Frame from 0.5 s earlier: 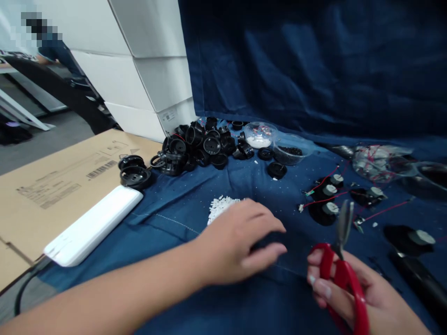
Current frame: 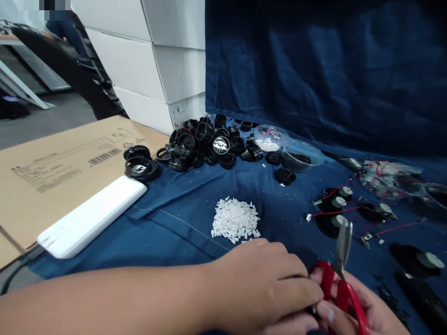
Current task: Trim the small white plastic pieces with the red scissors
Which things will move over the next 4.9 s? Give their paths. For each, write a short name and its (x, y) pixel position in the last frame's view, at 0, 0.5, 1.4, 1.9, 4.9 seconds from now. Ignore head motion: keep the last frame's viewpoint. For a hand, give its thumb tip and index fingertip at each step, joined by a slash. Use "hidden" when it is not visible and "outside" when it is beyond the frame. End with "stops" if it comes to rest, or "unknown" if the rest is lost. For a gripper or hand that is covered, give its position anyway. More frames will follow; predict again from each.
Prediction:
red-handled scissors: hidden (331, 283) (338, 281) (324, 288) (314, 301)
small white plastic piece: hidden (303, 280) (303, 272) (295, 257) (305, 254)
left hand: (322, 330)/(316, 300) (301, 282)/(313, 291) (295, 269)/(318, 276) (295, 261)/(308, 268) (308, 261)/(303, 256)

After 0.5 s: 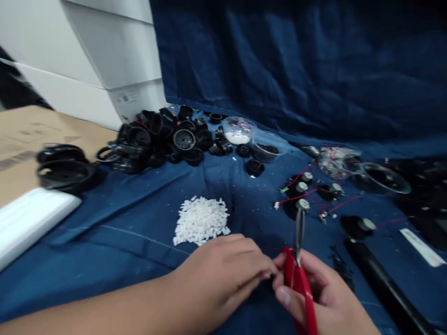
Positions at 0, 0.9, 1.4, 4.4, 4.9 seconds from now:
red-handled scissors: (297, 270) (303, 266) (292, 275) (283, 291) (284, 299)
small white plastic piece: (272, 274) (270, 268) (263, 253) (269, 251) (268, 249)
left hand: (268, 278)/(280, 284) (262, 266)/(284, 269) (262, 258)/(275, 262) (272, 257)/(267, 253) (270, 252)/(265, 249)
right hand: (272, 287)/(274, 274) (281, 281)/(281, 268) (282, 283)/(278, 272) (281, 325)/(277, 326) outside/(274, 327)

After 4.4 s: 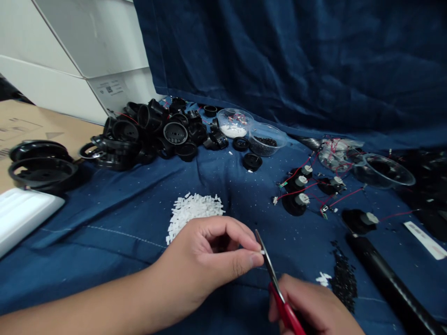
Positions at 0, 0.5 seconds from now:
right hand: (276, 332)/(272, 327) outside/(269, 329)

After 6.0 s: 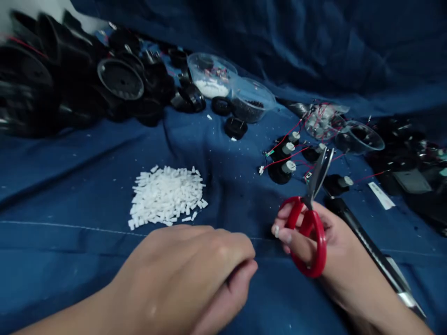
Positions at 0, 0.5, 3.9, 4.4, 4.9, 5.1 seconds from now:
red-handled scissors: (309, 214) (289, 234) hidden hidden (286, 231) (302, 198)
small white plastic piece: (277, 231) (260, 257) (234, 231) (235, 231) (231, 225) hidden
left hand: (243, 262)/(251, 267) (253, 268)/(267, 253) (232, 236)/(235, 244) (235, 237)/(235, 240) (225, 226)/(235, 230) (219, 215)/(229, 217)
right hand: (268, 229)/(275, 216) (256, 268)/(258, 242) unknown

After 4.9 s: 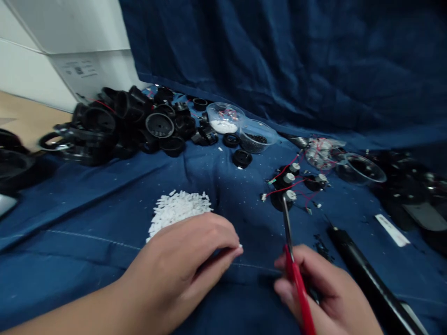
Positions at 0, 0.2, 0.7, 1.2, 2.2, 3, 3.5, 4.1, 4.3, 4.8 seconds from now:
red-handled scissors: (291, 261) (308, 228) (310, 247) (306, 246) (293, 239) (269, 242) (273, 250) (269, 251) (265, 254) (278, 268)
small white plastic piece: hidden hidden hidden hidden hidden hidden (247, 263) (248, 262) (247, 264) (231, 226)
left hand: (235, 248)/(243, 251) (230, 238)/(238, 241) (207, 210)/(208, 210) (223, 233)/(228, 233) (228, 242)/(234, 243) (242, 271)/(234, 260) (241, 268)/(240, 267) (240, 268)/(247, 272) (238, 265)/(247, 274) (223, 227)/(227, 231)
right hand: (272, 280)/(274, 282) (306, 244)/(304, 230) (312, 265)/(312, 257) (307, 263)/(312, 259) (293, 257)/(293, 251) (245, 255)/(249, 243) (247, 267)/(250, 251) (243, 279)/(248, 253) (242, 276)/(246, 259) (288, 308)/(252, 289)

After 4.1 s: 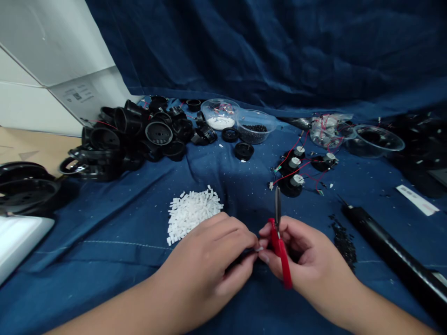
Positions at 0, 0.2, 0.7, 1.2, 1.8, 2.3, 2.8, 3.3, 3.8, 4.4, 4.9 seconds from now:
red-handled scissors: (279, 237) (275, 241) (286, 251) (272, 260) (267, 262) stops
small white plastic piece: (259, 249) (259, 252) (237, 218) (238, 227) (239, 228) (238, 229) (237, 228) (237, 225) (242, 227) stops
left hand: (252, 256)/(259, 259) (249, 253)/(259, 260) (230, 221)/(234, 223) (230, 231)/(238, 234) (231, 234)/(239, 234) (231, 236)/(240, 236) (228, 233)/(238, 234) (229, 230)/(237, 235) (229, 230)/(239, 237) (233, 233)/(239, 235) (232, 232)/(242, 235)
right hand: (257, 265)/(259, 241) (256, 263)/(258, 248) (296, 286)/(265, 273) (259, 298)/(276, 288) (258, 291)/(279, 288) (256, 290)/(277, 289) (257, 287)/(275, 290) (268, 279)/(275, 290) (262, 285)/(272, 288) (258, 281)/(271, 285) (261, 289)/(279, 295)

